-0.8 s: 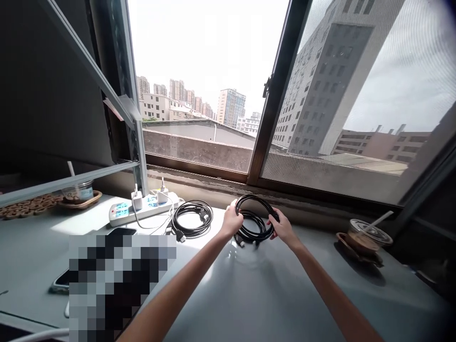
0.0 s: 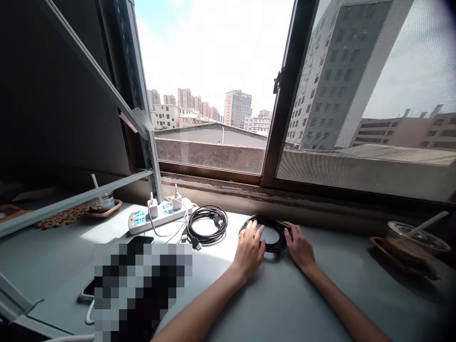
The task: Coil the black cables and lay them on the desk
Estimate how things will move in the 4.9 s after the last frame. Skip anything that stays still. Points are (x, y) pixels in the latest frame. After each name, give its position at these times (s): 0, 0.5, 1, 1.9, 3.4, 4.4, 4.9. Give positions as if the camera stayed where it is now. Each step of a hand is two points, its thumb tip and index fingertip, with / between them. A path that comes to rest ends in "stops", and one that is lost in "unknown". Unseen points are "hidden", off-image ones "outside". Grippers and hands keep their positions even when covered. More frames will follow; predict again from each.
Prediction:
left hand: (263, 241)/(263, 227) (270, 246)/(275, 245) (272, 250)/(268, 249) (275, 258)/(269, 246) (271, 246)/(269, 247) (243, 227)/(238, 215) (225, 228)/(224, 223)
right hand: (287, 228)/(285, 223) (287, 230)/(285, 227) (287, 231)/(286, 228) (286, 232)/(286, 230) (294, 226)/(295, 231) (299, 227)/(297, 237) (299, 228)/(297, 237)

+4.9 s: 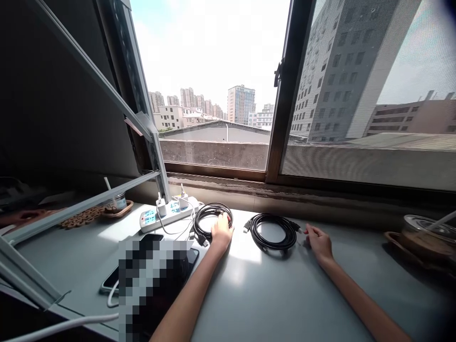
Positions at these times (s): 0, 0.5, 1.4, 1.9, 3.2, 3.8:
black cable: (212, 222) (213, 221) (198, 200) (184, 181) (313, 173) (294, 180)
left hand: (231, 227)/(230, 222) (231, 224)/(233, 223) (228, 186)/(234, 182) (231, 153)/(241, 145) (217, 151)/(222, 195) (278, 183)/(270, 217)
right hand: (306, 225)/(304, 234) (307, 223)/(306, 234) (276, 228)/(266, 241) (243, 214)/(244, 214) (421, 166)/(399, 154) (327, 175)/(301, 173)

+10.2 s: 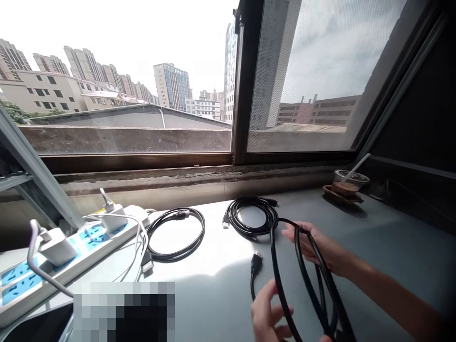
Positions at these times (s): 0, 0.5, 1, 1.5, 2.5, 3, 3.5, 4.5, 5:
black cable: (308, 283) hidden hidden hidden hidden hidden hidden (291, 191) (279, 205)
right hand: (279, 230)/(287, 237) (325, 262)/(312, 236) outside/(447, 333) (362, 223)/(334, 184) unknown

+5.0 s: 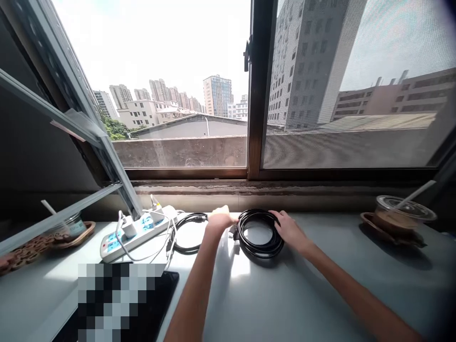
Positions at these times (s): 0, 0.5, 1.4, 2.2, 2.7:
black cable: (191, 233) (198, 215) (250, 189) (230, 191) (249, 194)
left hand: (238, 225)/(230, 218) (216, 193)/(212, 195) (215, 163)/(227, 178) (241, 173)/(241, 162) (206, 180)/(225, 169)
right hand: (277, 221)/(269, 213) (274, 212)/(276, 207) (303, 166)/(291, 175) (252, 201)/(239, 203) (300, 173)/(279, 174)

